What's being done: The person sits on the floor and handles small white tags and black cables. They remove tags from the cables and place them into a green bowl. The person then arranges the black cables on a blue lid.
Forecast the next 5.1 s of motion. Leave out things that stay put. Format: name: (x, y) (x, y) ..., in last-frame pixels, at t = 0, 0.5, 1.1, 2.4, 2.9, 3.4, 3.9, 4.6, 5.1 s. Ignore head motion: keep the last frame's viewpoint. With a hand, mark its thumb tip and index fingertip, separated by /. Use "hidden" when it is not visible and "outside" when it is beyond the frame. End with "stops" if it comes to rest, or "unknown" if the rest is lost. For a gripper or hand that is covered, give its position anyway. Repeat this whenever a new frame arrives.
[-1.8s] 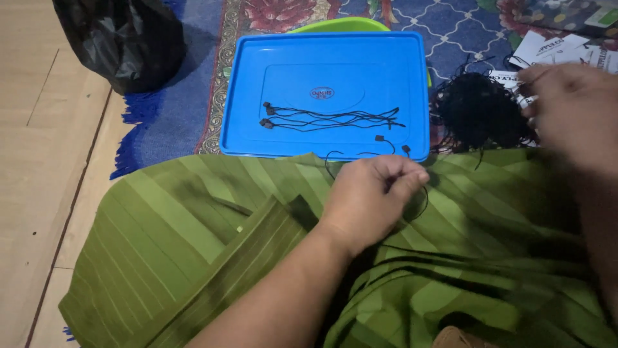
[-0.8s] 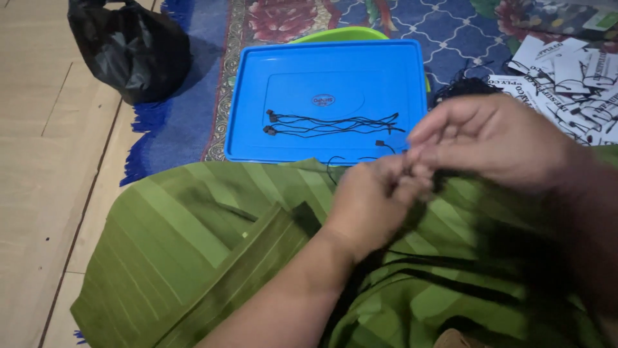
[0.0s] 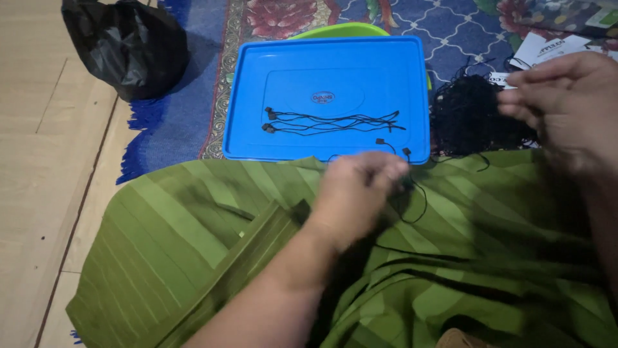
black tag string: (454, 130) (368, 114) (343, 116) hidden hidden hidden hidden hidden hidden
black tag string: (421, 198) (421, 198) (421, 198) (365, 135) (336, 121) stops
left hand: (398, 171)/(402, 167) (295, 120)/(298, 121) (273, 116)/(280, 115) (330, 129)/(327, 117) (256, 115)/(255, 115) (260, 123)/(259, 107) (369, 143)/(378, 123) (417, 150)/(422, 131) (410, 156)/(414, 144)
right hand: (526, 81)/(539, 72) (448, 108)/(439, 102) (415, 117)/(408, 115) (400, 159)/(400, 164) (417, 127)/(414, 129) (478, 110)/(475, 89) (519, 79)/(507, 75) (462, 136)/(461, 134) (585, 26)/(567, 36)

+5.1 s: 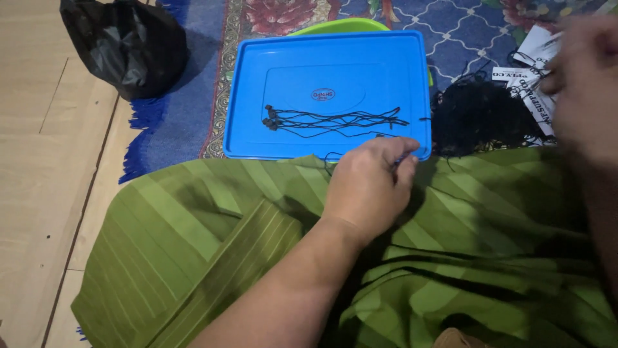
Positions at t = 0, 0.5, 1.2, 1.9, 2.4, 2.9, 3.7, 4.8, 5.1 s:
black tag string: hidden hidden hidden hidden (532, 65) (461, 135) (423, 129) (322, 118) (325, 118)
left hand: (408, 161)/(412, 149) (392, 161)/(397, 151) (378, 157)/(383, 147) (383, 162)/(388, 151) (398, 155)/(402, 142) (463, 156)/(468, 130) (405, 142)/(409, 141) (245, 121)/(244, 114) (255, 119)/(253, 111)
right hand: (584, 24)/(566, 34) (463, 162)/(454, 151) (503, 118)/(488, 105) (438, 171)/(453, 172) (542, 51)/(549, 46) (482, 138)/(472, 149) (448, 135)/(428, 100) (397, 122)/(400, 119) (392, 121)/(397, 121)

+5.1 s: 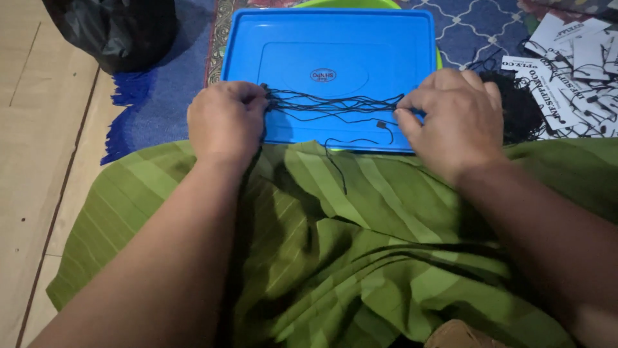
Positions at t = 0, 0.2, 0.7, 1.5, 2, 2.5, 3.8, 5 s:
black tag string: hidden hidden hidden (462, 139) (480, 98) (447, 105) (373, 115) (342, 115)
left hand: (259, 102)/(258, 95) (262, 103)/(258, 91) (351, 120)/(351, 107) (452, 156)/(445, 130) (476, 126)/(480, 136) (435, 109)/(437, 90) (316, 103)/(318, 99) (271, 106)/(273, 96)
right hand: (403, 113)/(408, 112) (418, 102)/(413, 93) (454, 153)/(452, 165) (480, 142)/(469, 139) (509, 90)/(499, 80) (468, 122)/(449, 107) (437, 132)/(432, 129) (469, 107)/(463, 94)

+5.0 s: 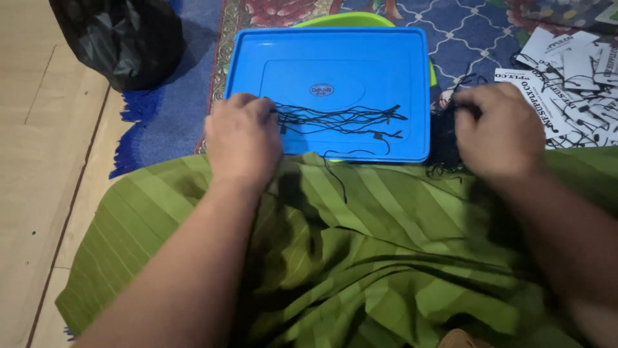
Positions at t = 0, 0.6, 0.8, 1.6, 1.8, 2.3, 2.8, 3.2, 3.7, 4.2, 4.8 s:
black tag string: hidden (528, 80) (487, 100) (475, 111) (479, 116) (397, 111) (335, 110) (331, 112) hidden hidden hidden
black tag string: hidden hidden hidden hidden hidden hidden hidden hidden hidden (478, 90) (468, 100)
left hand: (270, 117)/(272, 108) (463, 132)/(466, 120) (505, 130)/(475, 77) (490, 128)/(469, 89) (480, 132)/(482, 141) (319, 121)/(318, 112) (259, 116)/(262, 111) (253, 117)/(267, 102) (357, 115)/(362, 97) (476, 125)/(458, 77) (456, 130)/(453, 145)
right hand: (466, 115)/(460, 103) (562, 59)/(547, 54) (511, 107)/(491, 100) (493, 114)/(476, 108) (497, 111)/(480, 108) (488, 118)/(470, 115) (414, 112)/(410, 107) (406, 120)/(404, 115) (473, 133)/(473, 124) (501, 96)/(485, 87) (493, 109)/(479, 93)

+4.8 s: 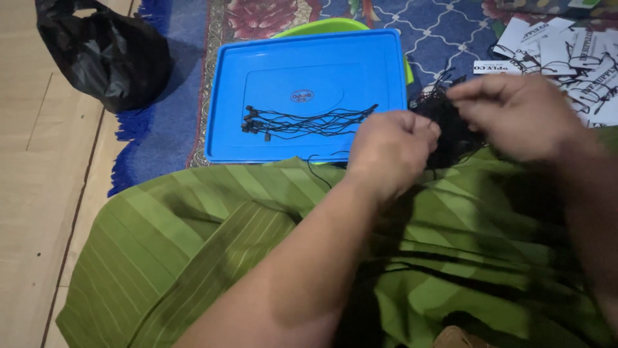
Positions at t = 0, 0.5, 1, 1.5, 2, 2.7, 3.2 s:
black tag string: (442, 104) (487, 76) (426, 110) (414, 127) (392, 115) (316, 131) (319, 134)
left hand: (429, 135)/(429, 150) (435, 151)/(427, 142) (426, 121)/(427, 136) (427, 146)/(433, 144) (328, 135)/(337, 128) (246, 137)/(255, 128) (264, 138)/(253, 128)
right hand: (467, 112)/(452, 97) (508, 54)/(508, 48) (447, 106)/(434, 103) (433, 104)/(418, 105) (479, 83)/(477, 66) (387, 128)/(389, 129) (452, 103)/(443, 95)

